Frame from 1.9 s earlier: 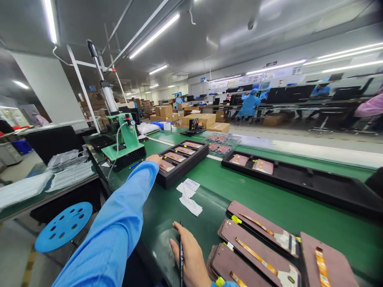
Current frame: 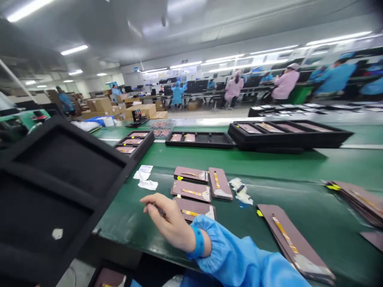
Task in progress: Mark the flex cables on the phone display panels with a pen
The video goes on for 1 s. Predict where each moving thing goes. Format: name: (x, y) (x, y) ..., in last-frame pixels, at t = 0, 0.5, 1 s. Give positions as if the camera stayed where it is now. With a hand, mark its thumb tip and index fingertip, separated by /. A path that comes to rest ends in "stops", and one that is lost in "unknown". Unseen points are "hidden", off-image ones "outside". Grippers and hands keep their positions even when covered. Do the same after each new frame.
black foam compartment tray: hidden (102, 137) (152, 134)

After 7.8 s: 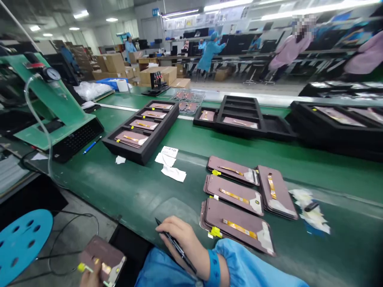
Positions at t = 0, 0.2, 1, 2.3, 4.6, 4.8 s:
black marker pen: (177, 246) (190, 237) (222, 199) (203, 203) (230, 211) (215, 200)
pink display panel with flex cable: (103, 260) (88, 254) (187, 219) (190, 220) (178, 212) (150, 202)
left hand: (104, 254)/(101, 259) (87, 252)/(78, 246) (184, 216)/(174, 213) (181, 208)/(182, 201) (167, 214)/(162, 198) (143, 204)/(139, 193)
right hand: (165, 235)/(156, 232) (173, 229)/(166, 226) (201, 196)/(202, 205) (186, 201)/(187, 206) (205, 202)/(203, 201) (193, 198)/(195, 202)

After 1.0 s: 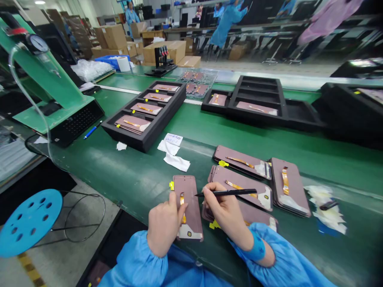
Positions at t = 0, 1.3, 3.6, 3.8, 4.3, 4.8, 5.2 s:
black marker pen: (227, 193) (205, 195) (236, 206) (219, 193) (208, 190) (204, 191) (204, 191)
pink display panel with flex cable: (187, 207) (190, 209) (178, 202) (150, 190) stops
left hand: (184, 206)/(174, 202) (182, 198)/(183, 191) (167, 203)/(163, 188) (142, 193)/(138, 181) (185, 202)/(185, 190) stops
right hand: (204, 189)/(204, 197) (187, 192)/(188, 196) (208, 195)/(206, 193) (195, 190)/(197, 194) (189, 186)/(191, 189) (187, 187)/(188, 190) (187, 187)/(188, 191)

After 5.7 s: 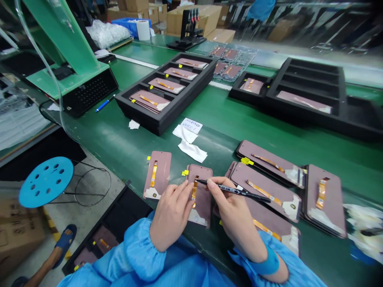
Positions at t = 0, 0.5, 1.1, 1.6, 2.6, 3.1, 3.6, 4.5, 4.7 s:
black marker pen: (233, 191) (231, 190) (227, 188) (222, 187) (234, 192) (240, 193) (248, 196) (218, 184) (216, 183)
pink display panel with flex cable: (199, 195) (194, 190) (157, 178) (157, 178) (157, 178) (157, 178) (157, 178) hidden hidden
pink display panel with flex cable: hidden hidden (197, 196) (198, 196) (198, 197) (202, 197) (149, 175) (158, 180) (158, 180)
left hand: (192, 201)/(194, 183) (182, 192)/(181, 175) (178, 190)/(182, 183) (195, 194)/(196, 181) (194, 197)/(194, 181) (196, 199)/(201, 184) (142, 175)/(137, 159) (193, 193)/(195, 181) (193, 194)/(196, 181)

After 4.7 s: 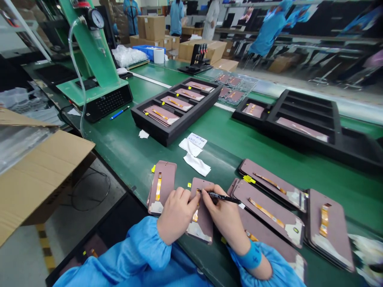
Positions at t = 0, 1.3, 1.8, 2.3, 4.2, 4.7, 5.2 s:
black marker pen: (220, 197) hidden hidden hidden hidden (193, 240) (170, 214)
pink display panel with flex cable: (201, 209) (206, 209) (196, 196) (143, 184) (163, 193) (163, 193) (160, 185)
left hand: (197, 205)/(200, 193) (206, 214)/(202, 197) (191, 208)/(186, 185) (142, 180)/(136, 167) unknown

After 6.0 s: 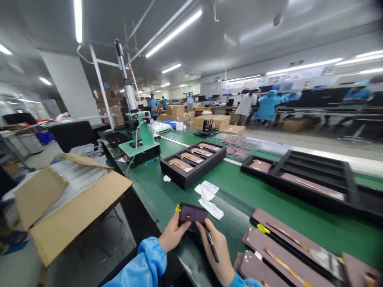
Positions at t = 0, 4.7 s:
black marker pen: (211, 243) (206, 255)
pink display panel with flex cable: (193, 216) outside
left hand: (190, 222)/(189, 209) outside
right hand: (199, 225)/(196, 219) (192, 247)/(192, 239)

